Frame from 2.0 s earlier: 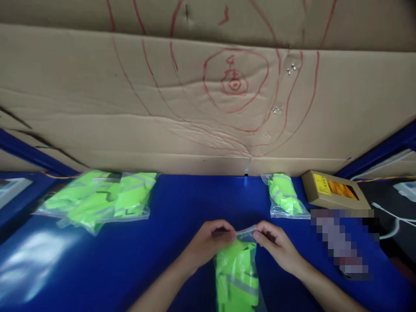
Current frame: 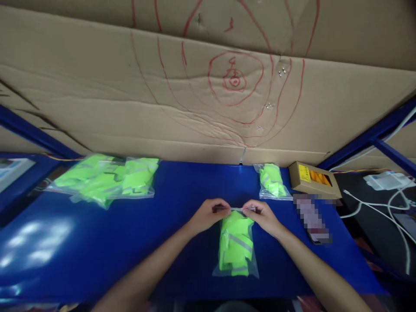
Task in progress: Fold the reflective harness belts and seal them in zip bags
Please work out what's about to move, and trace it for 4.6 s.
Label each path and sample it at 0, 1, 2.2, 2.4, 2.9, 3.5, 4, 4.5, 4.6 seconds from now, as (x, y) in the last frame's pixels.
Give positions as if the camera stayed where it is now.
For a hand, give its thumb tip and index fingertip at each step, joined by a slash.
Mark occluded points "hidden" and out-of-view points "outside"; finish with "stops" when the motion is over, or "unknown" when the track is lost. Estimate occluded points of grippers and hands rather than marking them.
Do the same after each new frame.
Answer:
zip bag with folded yellow harness: (236, 243) (236, 229) (235, 212) (234, 195) (250, 190) (248, 179) (238, 162) (251, 183) (250, 186)
left hand: (232, 212)/(230, 212) (219, 188)/(217, 190) (231, 214)/(228, 199) (227, 200)/(223, 187) (244, 179)/(251, 173) (246, 178)/(237, 165) (242, 179)/(244, 165) (255, 207)/(263, 198) (243, 206)/(249, 196)
right hand: (242, 210)/(242, 213) (244, 203)/(243, 206) (256, 193)/(250, 196) (257, 199)/(252, 196) (237, 221)/(240, 228) (231, 235)/(235, 237) (234, 231)/(235, 233) (232, 241)/(226, 238) (229, 246)/(230, 244)

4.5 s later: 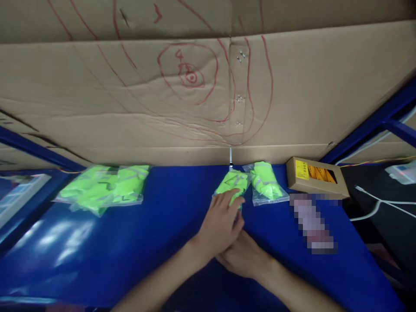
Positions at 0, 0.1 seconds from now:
left hand: (236, 213)/(246, 203) (225, 211)/(231, 200)

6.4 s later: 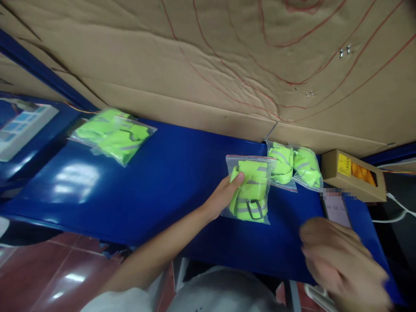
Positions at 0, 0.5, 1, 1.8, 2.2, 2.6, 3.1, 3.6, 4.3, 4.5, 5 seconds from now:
clear zip bag: (250, 188) (250, 188) (260, 208) (245, 204) (243, 199) (228, 196) (229, 196) (229, 196) (226, 198) (229, 199) (232, 197)
yellow reflective harness belt: (250, 191) (251, 190) (259, 211) (244, 205) (242, 199) (227, 195) (227, 195) (228, 195) (223, 195) (227, 196) (230, 195)
left hand: (244, 171)/(253, 174) (244, 172)/(253, 174) (261, 196)/(263, 199) (251, 190)/(241, 189) (246, 186)/(243, 179) (260, 208)/(253, 205) (258, 206)/(253, 205) (255, 204)/(253, 205) (259, 212)/(252, 213) (261, 212)/(251, 207) (257, 210)/(256, 213)
right hand: (307, 253)/(301, 246) (271, 203)/(273, 190) (292, 193)/(287, 186) (267, 199)/(268, 204) (266, 197)/(261, 207) (257, 202)/(253, 202) (256, 201)/(252, 203) (255, 201)/(252, 201) (257, 199)/(253, 204) (259, 200)/(255, 206) (262, 207)/(263, 210)

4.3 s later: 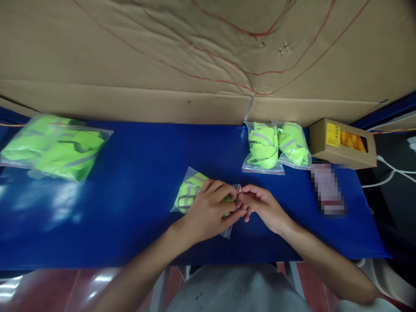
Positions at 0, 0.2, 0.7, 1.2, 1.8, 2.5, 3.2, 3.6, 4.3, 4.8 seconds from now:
clear zip bag: (205, 199) (207, 200) (208, 199) (210, 203) (210, 199) (215, 195) (214, 189) (215, 190) (212, 189) (216, 194)
yellow reflective harness belt: (202, 197) (204, 198) (206, 198) (208, 198) (208, 198) (212, 194) (212, 188) (212, 189) (211, 188) (213, 192)
left hand: (243, 208)/(236, 209) (244, 208)/(234, 204) (239, 208)/(237, 212) (238, 207)/(235, 213) (231, 197)/(230, 204) (239, 210)/(227, 216) (238, 207)/(229, 212) (225, 203)/(220, 217) (234, 205)/(231, 217) (236, 207)/(234, 216)
right hand: (239, 195)/(237, 198) (241, 196)/(239, 201) (243, 205)/(246, 206) (240, 207)/(245, 211) (245, 200)/(254, 203) (235, 210)/(239, 216) (237, 205)/(238, 212) (238, 202)/(245, 211) (237, 205)/(235, 208) (234, 207)/(238, 209)

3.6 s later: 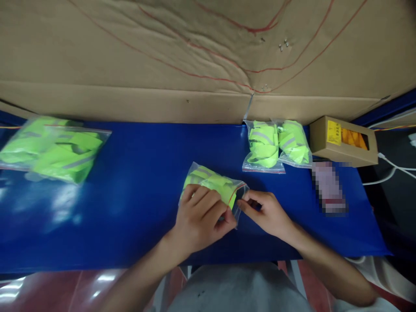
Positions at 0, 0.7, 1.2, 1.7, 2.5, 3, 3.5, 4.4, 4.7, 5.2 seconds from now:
clear zip bag: (214, 191) (212, 189) (216, 194) (219, 196) (233, 186) (235, 185) (240, 185) (238, 183) (230, 178) (226, 177)
yellow reflective harness belt: (212, 189) (210, 188) (213, 192) (216, 195) (231, 186) (234, 185) (240, 186) (240, 185) (241, 182) (241, 180)
left hand: (225, 204)/(221, 218) (234, 205)/(231, 218) (237, 207)/(234, 217) (202, 167)/(195, 182) (219, 180)/(210, 168) (221, 182)/(212, 169) (226, 184)/(217, 173) (222, 181)/(213, 170) (208, 170)/(202, 165) (201, 165)/(198, 164)
right hand: (238, 202)/(246, 211) (237, 205)/(235, 208) (235, 207)/(238, 209) (235, 206)/(233, 201) (249, 194)/(243, 184) (249, 196)/(246, 178) (253, 193)/(252, 183) (254, 187)/(254, 188) (260, 183)/(258, 186) (261, 181)/(257, 180)

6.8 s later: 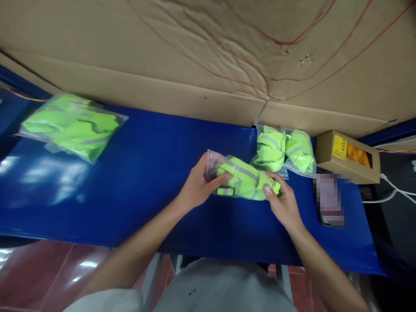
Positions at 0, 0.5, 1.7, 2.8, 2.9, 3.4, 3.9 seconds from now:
clear zip bag: (237, 178) (229, 170) (209, 161) (141, 134) stops
yellow reflective harness belt: (248, 180) (258, 177) (293, 166) (279, 171) (278, 171) (266, 178) (258, 179)
left hand: (229, 175)/(223, 164) (218, 160)/(213, 157) (196, 148)/(191, 143) (127, 139)/(77, 119) (125, 137)/(77, 118) (238, 188)/(240, 159) (239, 191)/(236, 170)
right hand: (261, 185)/(261, 175) (269, 179)/(274, 170) (312, 170)/(313, 159) (296, 173)/(299, 166) (295, 173)/(297, 166) (279, 178)/(281, 171) (268, 183)/(271, 171)

